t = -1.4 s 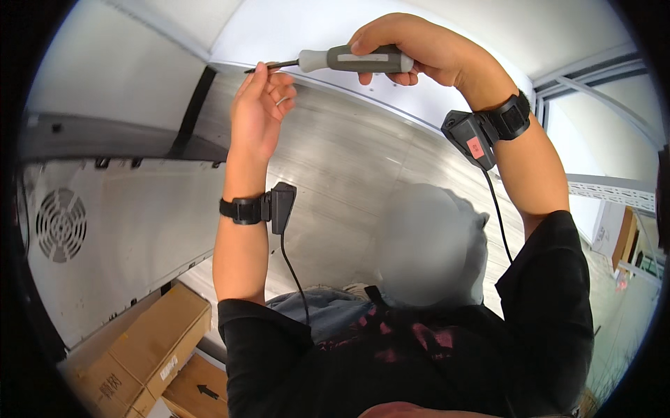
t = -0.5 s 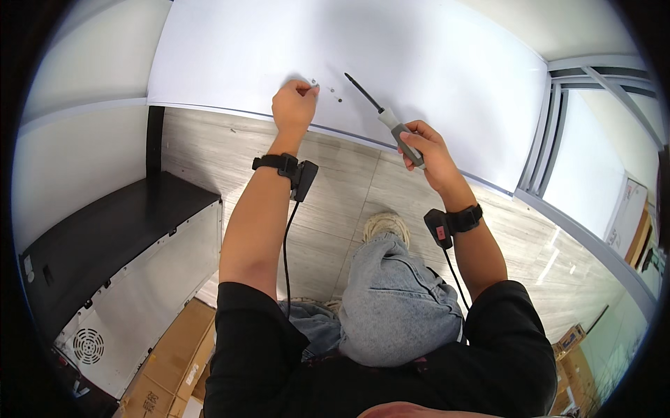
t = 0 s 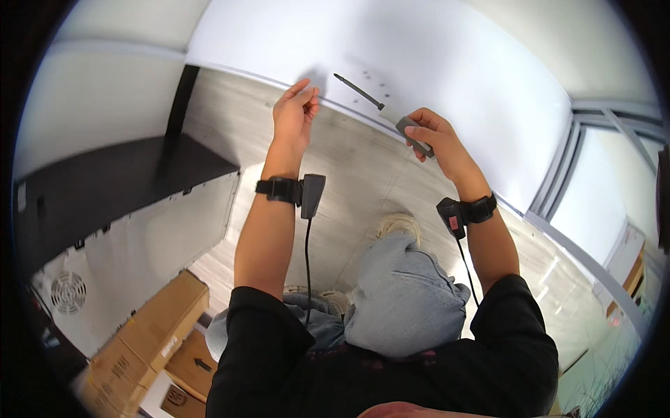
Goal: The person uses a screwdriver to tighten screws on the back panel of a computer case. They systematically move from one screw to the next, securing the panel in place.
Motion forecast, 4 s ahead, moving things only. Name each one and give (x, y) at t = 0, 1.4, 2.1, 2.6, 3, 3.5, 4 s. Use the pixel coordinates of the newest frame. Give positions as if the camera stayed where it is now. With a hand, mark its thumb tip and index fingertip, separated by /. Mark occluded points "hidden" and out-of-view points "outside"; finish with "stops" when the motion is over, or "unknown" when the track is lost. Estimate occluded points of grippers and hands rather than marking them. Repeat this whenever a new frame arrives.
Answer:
gray-handled screwdriver: (392, 116) (207, 217) (224, 222) (215, 220) (216, 215) stops
small metal screw: hidden (201, 198) (186, 186) (181, 184) (172, 198) stops
left hand: (307, 89)/(310, 82) (197, 199)/(201, 196) (185, 189)/(191, 181) (182, 187)/(186, 180) (185, 193)/(190, 183) stops
right hand: (408, 127)/(407, 129) (222, 221)/(219, 208) (236, 239)/(237, 223) (231, 237)/(231, 221) (229, 234)/(234, 215) (232, 223)/(237, 216) (233, 226)/(240, 217)

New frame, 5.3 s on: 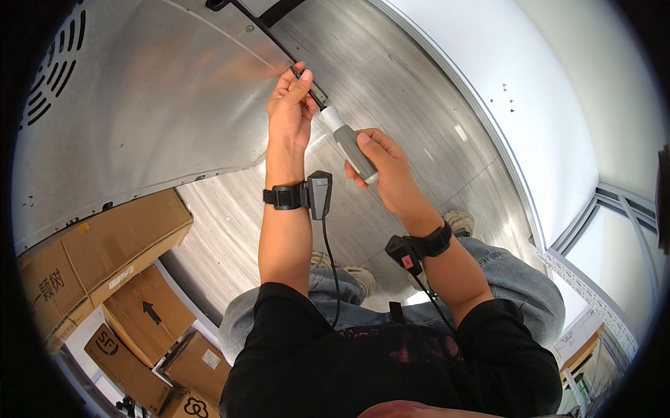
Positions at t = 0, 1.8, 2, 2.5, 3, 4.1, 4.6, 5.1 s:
gray-handled screwdriver: (334, 122) (546, 144) (543, 143) (459, 105) (380, 158) (284, 260) (270, 262) (246, 244)
small metal screw: (491, 100) (476, 102) (457, 105) (390, 119) (290, 150) (242, 197) (231, 189) (202, 163)
left hand: (305, 73)/(305, 66) (482, 105)/(478, 99) (483, 102)/(476, 99) (375, 86)/(378, 84) (278, 157)/(285, 152) (228, 200)/(235, 201) (218, 192)/(227, 192) (190, 170)/(203, 163)
right hand: (363, 134)/(348, 143) (552, 160)/(546, 159) (550, 160)/(544, 157) (482, 121)/(475, 117) (416, 161)/(409, 154) (313, 267)/(311, 271) (296, 277)/(294, 274) (260, 274)/(270, 255)

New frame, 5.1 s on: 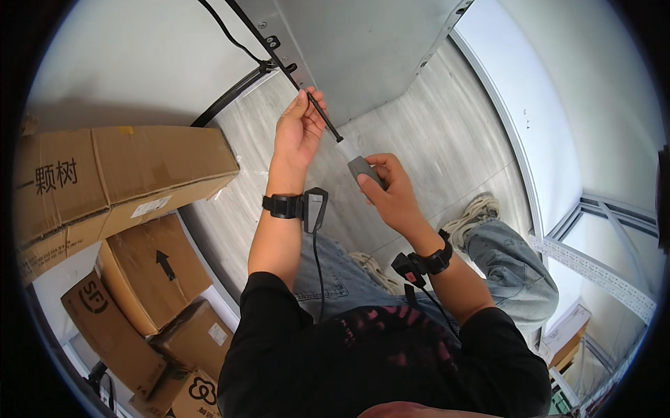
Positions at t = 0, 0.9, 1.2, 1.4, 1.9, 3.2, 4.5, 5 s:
gray-handled screwdriver: (349, 150) (345, 140) (347, 139) (349, 139) (350, 139) (350, 133) (470, 99) (565, 116)
small metal screw: (307, 92) (308, 82) (309, 80) (310, 79) (311, 78) (312, 77) hidden hidden
left hand: (299, 92)/(311, 90) (303, 89)/(315, 83) (308, 90)/(318, 85) (309, 89)/(319, 85) (316, 90)/(327, 90) (317, 88)/(327, 81) (411, 52)/(416, 53) (537, 92)/(535, 93)
right hand: (361, 177)/(366, 163) (362, 158)/(359, 158) (368, 157)/(357, 163) (369, 157)/(361, 163) (374, 156)/(359, 172) (380, 152)/(356, 172) (485, 127)/(480, 119) (571, 129)/(565, 131)

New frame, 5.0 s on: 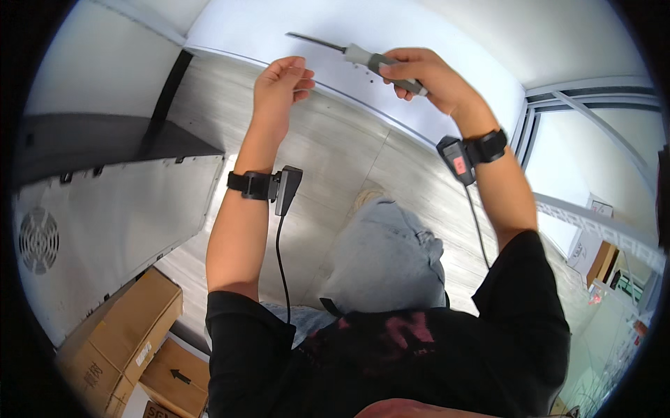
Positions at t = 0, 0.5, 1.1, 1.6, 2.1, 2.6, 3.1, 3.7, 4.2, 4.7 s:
gray-handled screwdriver: (360, 56) (410, 97) (374, 102) (268, 139) (178, 244) (202, 275) (196, 282) stops
small metal screw: hidden (353, 71) (315, 74) (207, 158) (166, 241) (170, 255) (164, 251) (163, 250) (156, 268) (158, 266)
left hand: (297, 63)/(302, 64) (353, 77)/(350, 70) (310, 75)/(315, 74) (203, 162)/(204, 156) (164, 244)/(166, 239) (169, 259)/(169, 252) (164, 254)/(165, 246) (162, 252)/(165, 246) (164, 257)/(166, 247) (164, 258)/(168, 249)
right hand: (382, 70)/(381, 75) (418, 109)/(411, 108) (389, 114)/(380, 102) (288, 136)/(273, 130) (178, 239)/(184, 228) (211, 284)/(209, 270) (206, 293)/(205, 279) (201, 291)/(201, 279) (200, 290)/(201, 281) (204, 283)/(209, 287)

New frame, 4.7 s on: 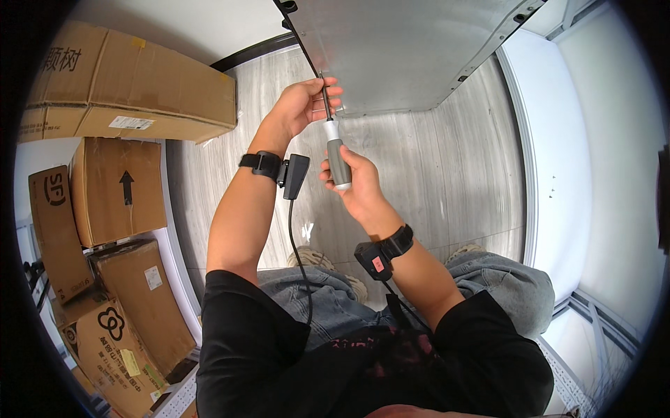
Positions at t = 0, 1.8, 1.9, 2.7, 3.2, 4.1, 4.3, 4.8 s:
gray-handled screwdriver: (332, 132) (333, 128) (332, 128) (330, 127) (403, 104) (571, 253) (558, 262) (549, 258)
left hand: (320, 80)/(333, 81) (325, 83)/(332, 83) (326, 83)/(331, 82) (331, 83)/(330, 79) (355, 73)/(359, 86) (547, 221)/(548, 215) (547, 225)/(549, 218) (548, 219)/(551, 210)
right hand: (343, 145)/(332, 154) (349, 140)/(332, 150) (346, 140)/(332, 150) (345, 144)/(320, 151) (425, 111)/(420, 120) (571, 267)/(566, 263) (558, 276)/(554, 271) (549, 271)/(545, 267)

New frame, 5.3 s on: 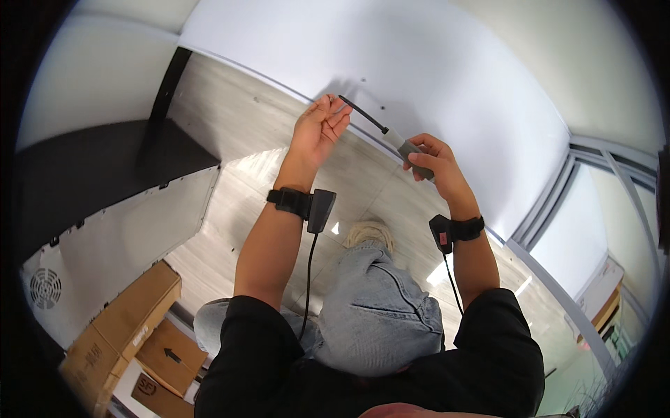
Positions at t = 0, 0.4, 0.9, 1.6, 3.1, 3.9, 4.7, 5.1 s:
gray-handled screwdriver: (396, 140) (319, 153) (229, 196) (235, 194) (254, 190) (249, 192) stops
small metal screw: (335, 98) (256, 139) (213, 208) (224, 179) (223, 166) (218, 170) (215, 170) hidden
left hand: (323, 97)/(332, 98) (251, 142)/(258, 140) (211, 209)/(217, 205) (223, 178)/(227, 176) (225, 169)/(226, 165) stops
right hand: (411, 154)/(408, 149) (338, 161)/(335, 154) (240, 195)/(244, 185) (240, 202)/(250, 197) (260, 202)/(270, 194) (260, 196)/(266, 200) (255, 197)/(263, 198) (262, 195)/(265, 201)

